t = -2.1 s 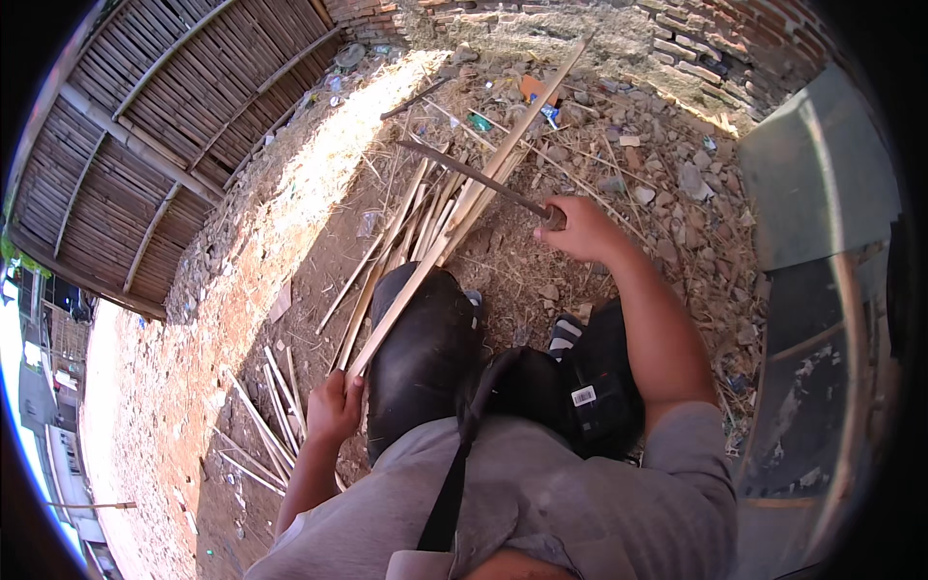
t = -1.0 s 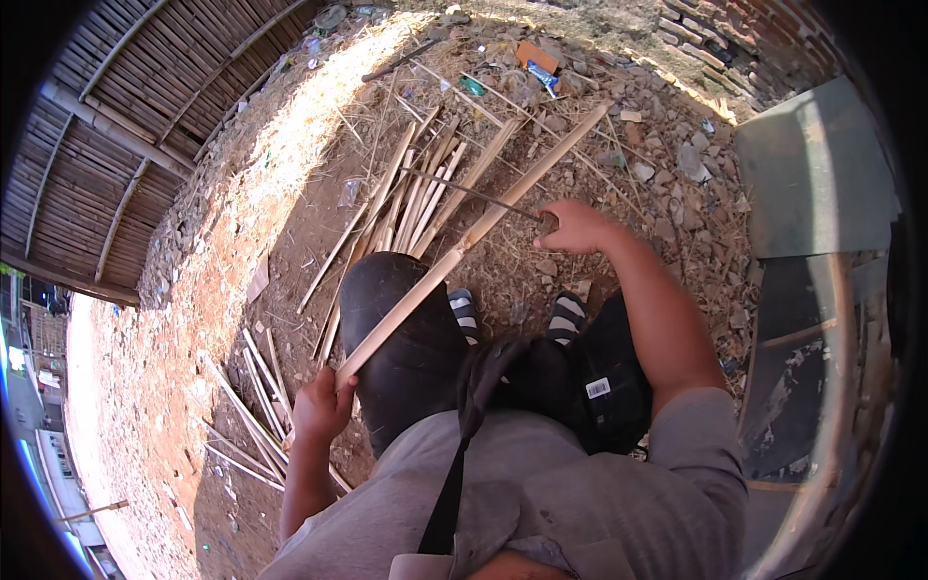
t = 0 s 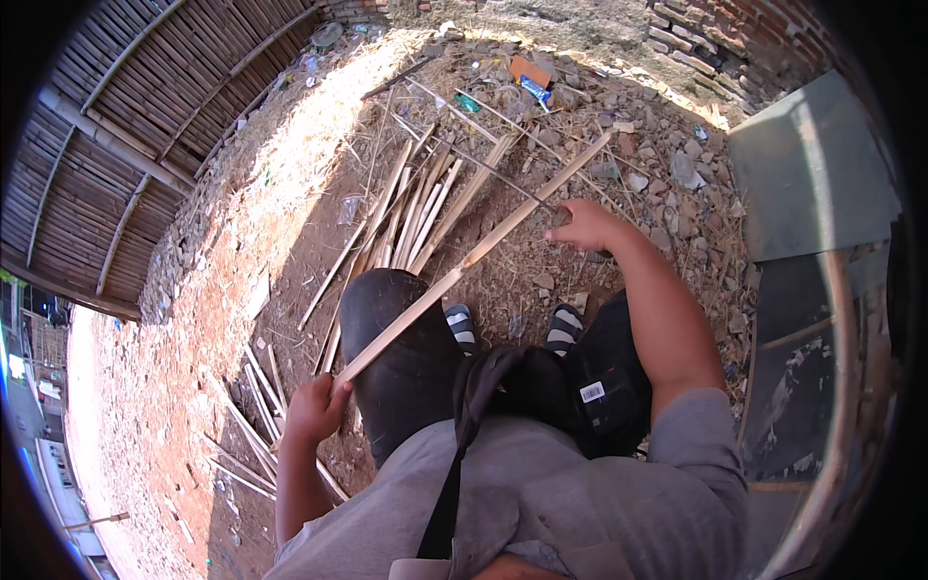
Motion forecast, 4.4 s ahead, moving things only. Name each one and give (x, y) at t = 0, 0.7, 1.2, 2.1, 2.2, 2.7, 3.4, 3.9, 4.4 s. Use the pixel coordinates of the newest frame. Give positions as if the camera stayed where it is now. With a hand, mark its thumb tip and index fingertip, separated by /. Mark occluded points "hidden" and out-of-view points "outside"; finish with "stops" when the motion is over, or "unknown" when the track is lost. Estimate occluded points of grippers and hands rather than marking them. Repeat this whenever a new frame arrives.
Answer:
long split bamboo strip: (467, 264) (462, 265) (460, 266) (454, 262) (452, 261) (455, 263) (455, 254) (432, 257) (451, 264)
machete with wooden handle: (510, 183) (465, 254) (474, 226) (449, 264) (460, 242) (461, 244) (442, 275) (456, 229) (474, 205)
right hand: (545, 238)/(553, 223) (528, 281)/(538, 257) (537, 265)/(546, 242) (523, 269)/(524, 253) (532, 259)/(532, 247) (538, 254)/(537, 245) (523, 266)/(518, 256) (534, 248)/(531, 227) (538, 246)/(544, 229)

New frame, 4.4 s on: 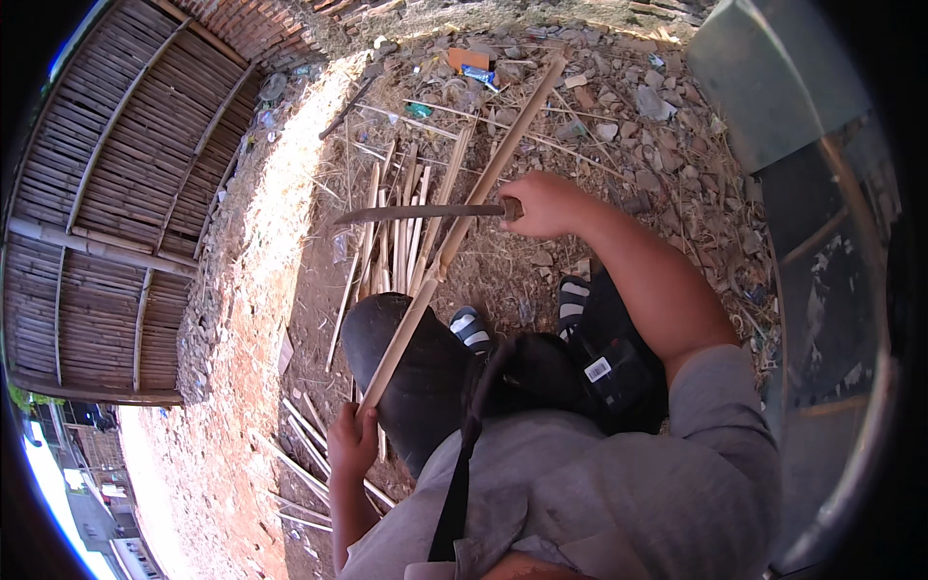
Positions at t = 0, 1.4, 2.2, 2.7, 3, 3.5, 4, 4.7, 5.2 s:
long split bamboo strip: (436, 273) (432, 271) (436, 236) (429, 241) (430, 238) (432, 238) (426, 255) stops
machete with wooden handle: (435, 212) (440, 216) (428, 232) (421, 238) (425, 236) (432, 233) (447, 192) (458, 184) (442, 215)

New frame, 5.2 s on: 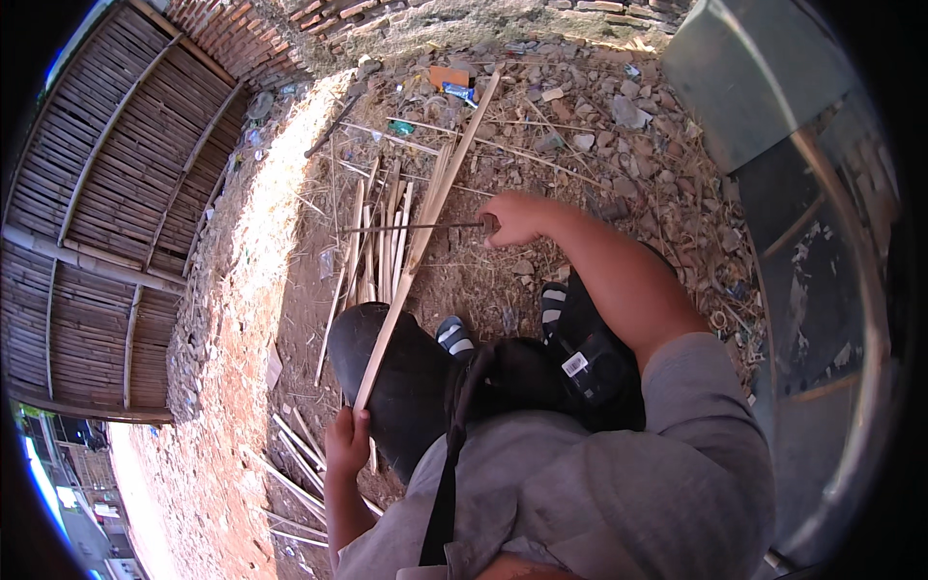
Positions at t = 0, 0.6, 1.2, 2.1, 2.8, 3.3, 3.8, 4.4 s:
machete with wooden handle: (422, 226) (418, 239) (424, 222) (441, 194) (414, 265) (414, 263) (418, 257) (435, 196)
right hand: (492, 245)/(491, 225) (489, 244)/(494, 227) (492, 246)/(488, 227) (502, 225)/(504, 213) (487, 259)/(483, 239) (484, 258)/(486, 237) (489, 259)/(486, 235) (495, 230)/(501, 211)

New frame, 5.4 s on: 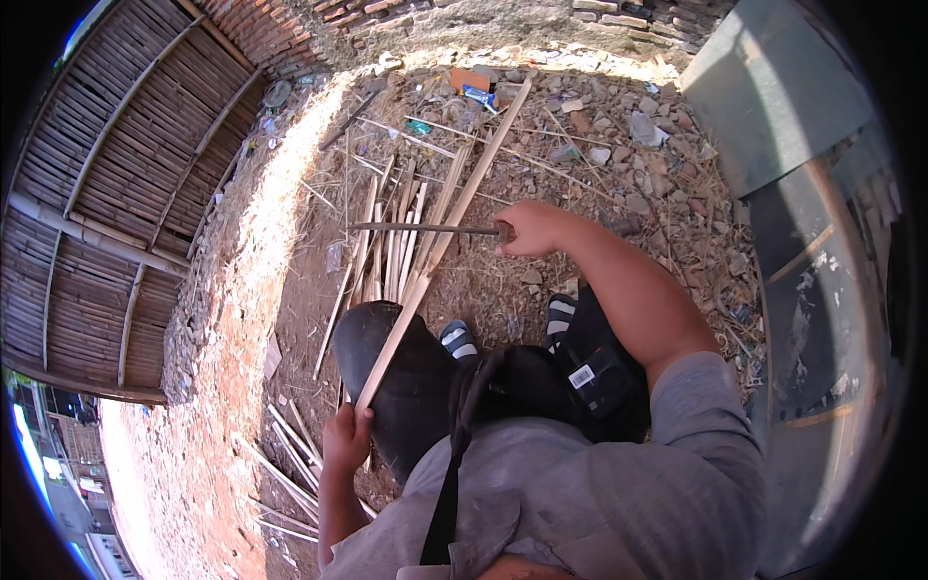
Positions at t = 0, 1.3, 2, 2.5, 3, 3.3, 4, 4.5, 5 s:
machete with wooden handle: (438, 229) (435, 233) (424, 261) (425, 271) (421, 272) (429, 232) (427, 259) (425, 272) (421, 296)
right hand: (502, 256)/(503, 237) (501, 256)/(506, 238) (499, 263)/(499, 241) (495, 267)/(497, 247) (491, 269)/(495, 252) (498, 252)/(503, 235) (497, 259)/(503, 241) (494, 269)/(498, 251) (492, 278)/(491, 262)

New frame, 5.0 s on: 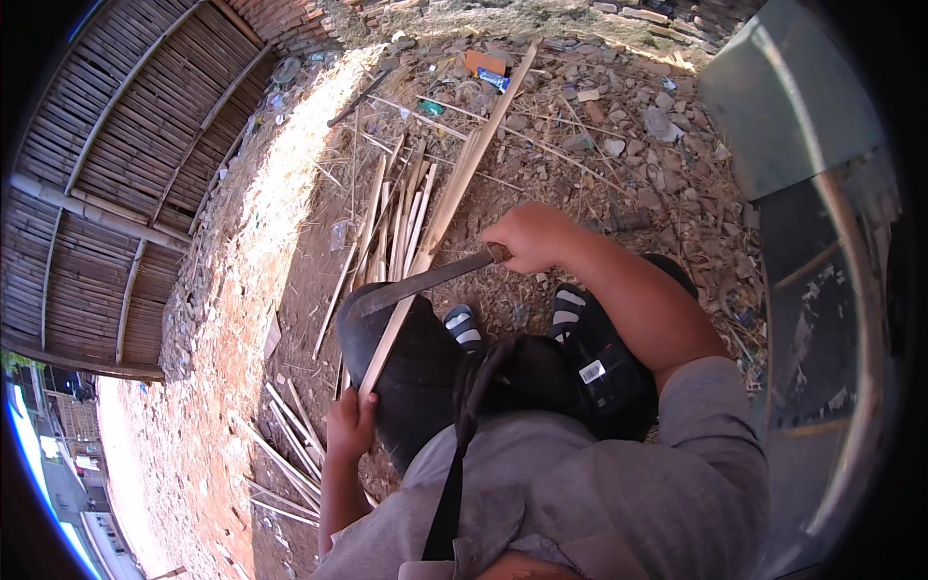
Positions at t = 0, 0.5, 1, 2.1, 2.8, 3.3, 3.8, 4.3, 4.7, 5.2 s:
long split bamboo strip: (425, 258) (426, 259) (429, 256) (426, 250) (431, 250) (434, 262) (460, 278) (440, 260) stops
machete with wooden handle: (431, 278) (435, 260) (440, 254) (442, 232) (449, 209) (455, 169) (456, 164) (472, 134) (490, 105) (480, 107)
left hand: (374, 393)/(357, 409) (375, 391)/(358, 406) (373, 388)/(358, 402) (371, 388)/(356, 404) (367, 393)/(358, 406) (368, 401)/(354, 413) (365, 395)/(347, 387) stops
right hand: (506, 264)/(505, 248) (509, 255)/(506, 242) (510, 243)/(510, 231) (511, 239)/(517, 222) (514, 228)/(522, 213) (514, 214)/(524, 196) (516, 211)/(528, 194) (513, 193)/(525, 173) (503, 183)/(508, 182) (498, 191)/(507, 191)

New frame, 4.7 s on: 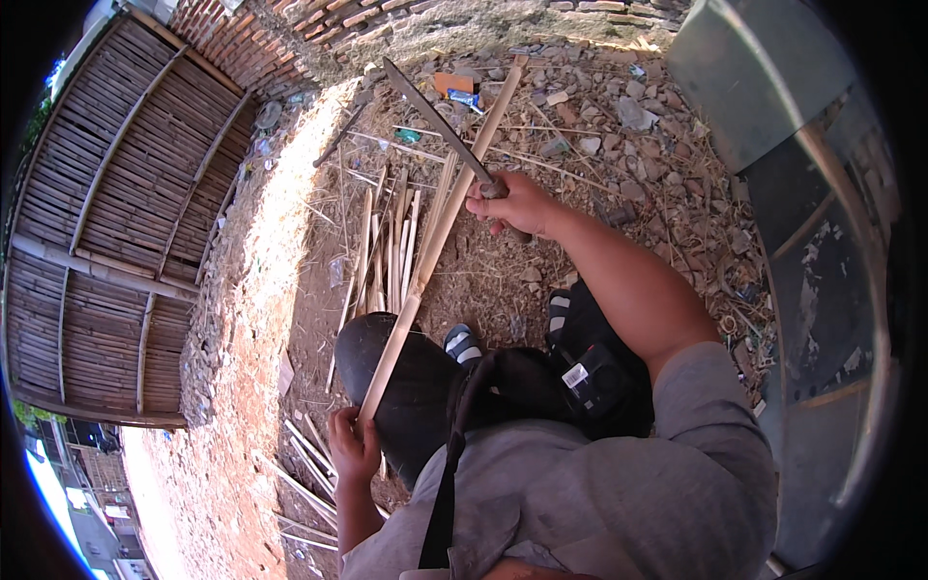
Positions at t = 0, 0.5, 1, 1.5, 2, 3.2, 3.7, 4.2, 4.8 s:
machete with wooden handle: (445, 130) (436, 135) (427, 149) (421, 167) (407, 235) (416, 277) (417, 278) (416, 286) (424, 246)
left hand: (368, 420)/(357, 412) (367, 422)/(357, 414) (378, 418)/(357, 416) (377, 416)/(361, 419) (376, 417)/(362, 422) (373, 417)/(365, 436) stops
right hand: (468, 205)/(476, 202) (465, 213)/(476, 211) (467, 219)/(476, 214) (467, 231)/(476, 213) (473, 263)/(477, 236) (482, 282)/(484, 262) (483, 281)/(486, 262) (484, 286)/(484, 268) (487, 271)/(482, 248)

